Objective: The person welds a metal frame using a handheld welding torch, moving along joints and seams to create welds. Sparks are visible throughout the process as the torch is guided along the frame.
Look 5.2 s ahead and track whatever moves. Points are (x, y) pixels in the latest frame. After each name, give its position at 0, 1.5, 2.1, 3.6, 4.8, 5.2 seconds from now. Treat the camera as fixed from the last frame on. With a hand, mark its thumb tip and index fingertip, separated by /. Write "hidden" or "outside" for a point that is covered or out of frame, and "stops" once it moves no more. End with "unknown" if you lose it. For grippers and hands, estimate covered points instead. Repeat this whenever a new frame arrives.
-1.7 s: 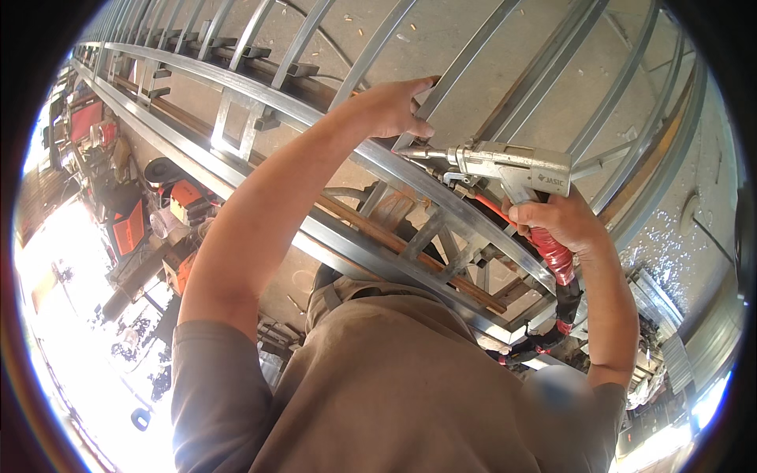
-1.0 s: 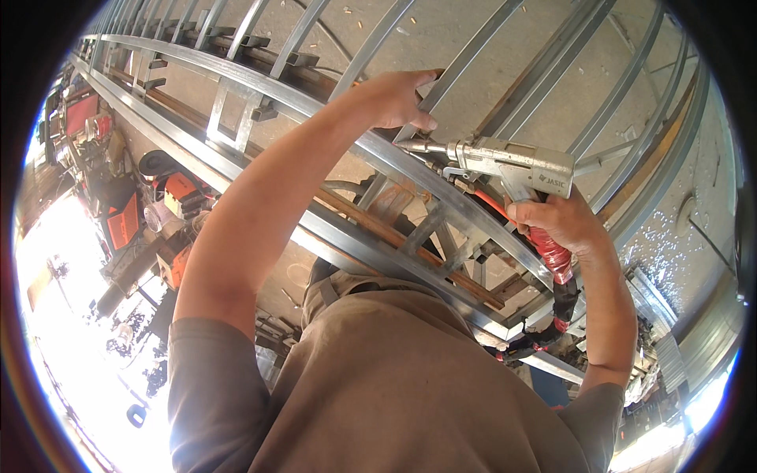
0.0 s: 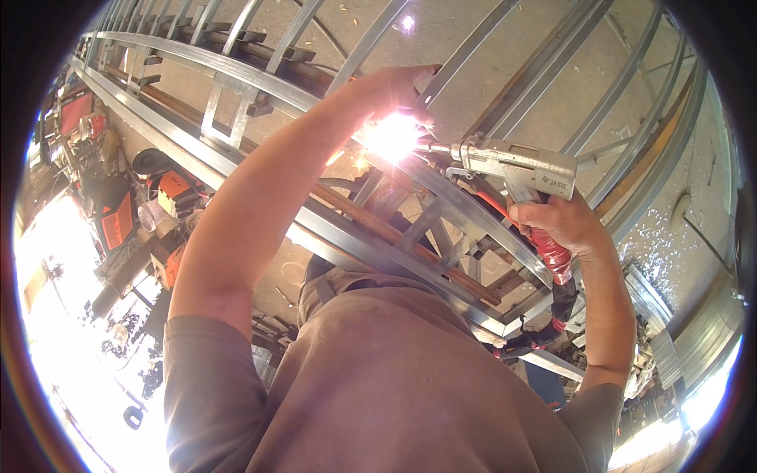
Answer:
silver welding torch with red-taped handle: (524, 171) (560, 222) (559, 223) (586, 267) (574, 262) (574, 263)
black torch cable with red tape bands: (532, 338) (543, 346) (542, 347) (533, 358) (541, 348) (542, 348)
right hand: (513, 214)/(509, 196) (547, 255)/(548, 238) (548, 259)/(544, 232) (572, 299)/(572, 278) (563, 296)/(560, 265) (564, 297)/(560, 268)

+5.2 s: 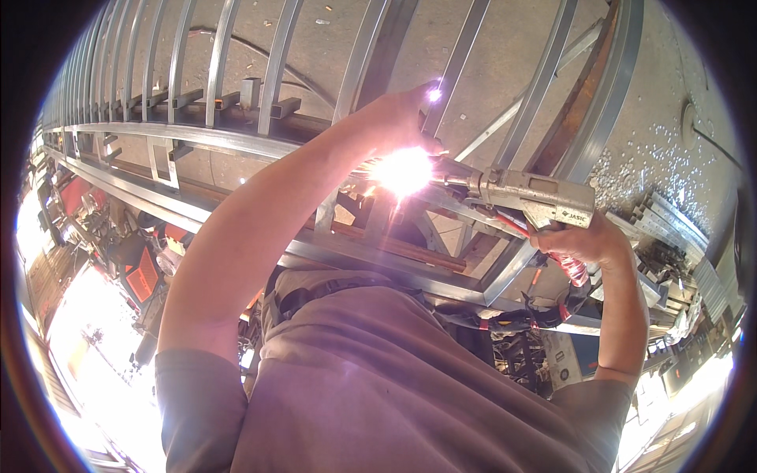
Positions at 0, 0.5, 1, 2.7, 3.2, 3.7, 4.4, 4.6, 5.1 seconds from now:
silver welding torch with red-taped handle: (542, 199) (546, 202) (550, 208) hidden hidden hidden (607, 203) (597, 196) (588, 197)
black torch cable with red tape bands: (520, 318) (522, 319) (522, 323) (495, 376) (566, 340) (569, 346) (590, 347) stops
left hand: (443, 156)/(424, 87) (448, 149)/(427, 88) (462, 103)/(426, 86) (399, 331)/(395, 318) (452, 333)/(445, 325) (486, 330)/(489, 307) (492, 168)/(490, 112) (491, 176)/(488, 115) (489, 173)/(482, 112)

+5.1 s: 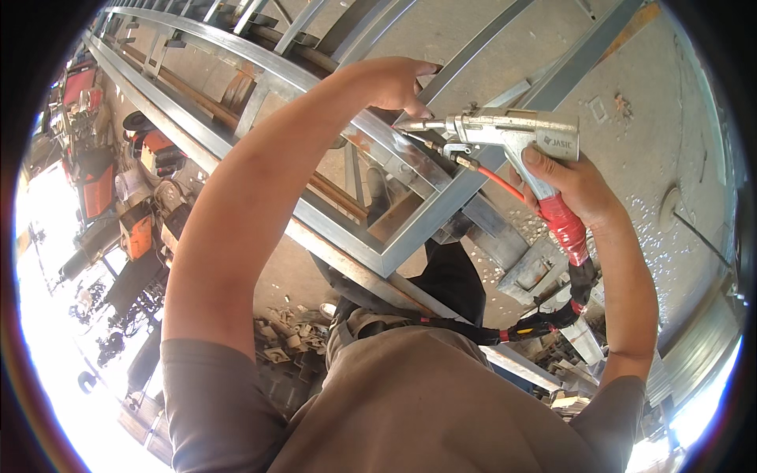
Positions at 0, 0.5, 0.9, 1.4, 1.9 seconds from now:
silver welding torch with red-taped handle: (520, 135) (519, 137) (520, 139) (528, 144) (535, 149)
left hand: (422, 119)/(433, 71) (426, 119)/(433, 72) (427, 120)/(433, 71) (457, 96)/(431, 68) (446, 42)/(424, 41)
right hand: (522, 151)/(513, 154) (519, 154)/(514, 161) (522, 157)/(515, 162) (526, 162)/(520, 168) (538, 170)/(528, 168)

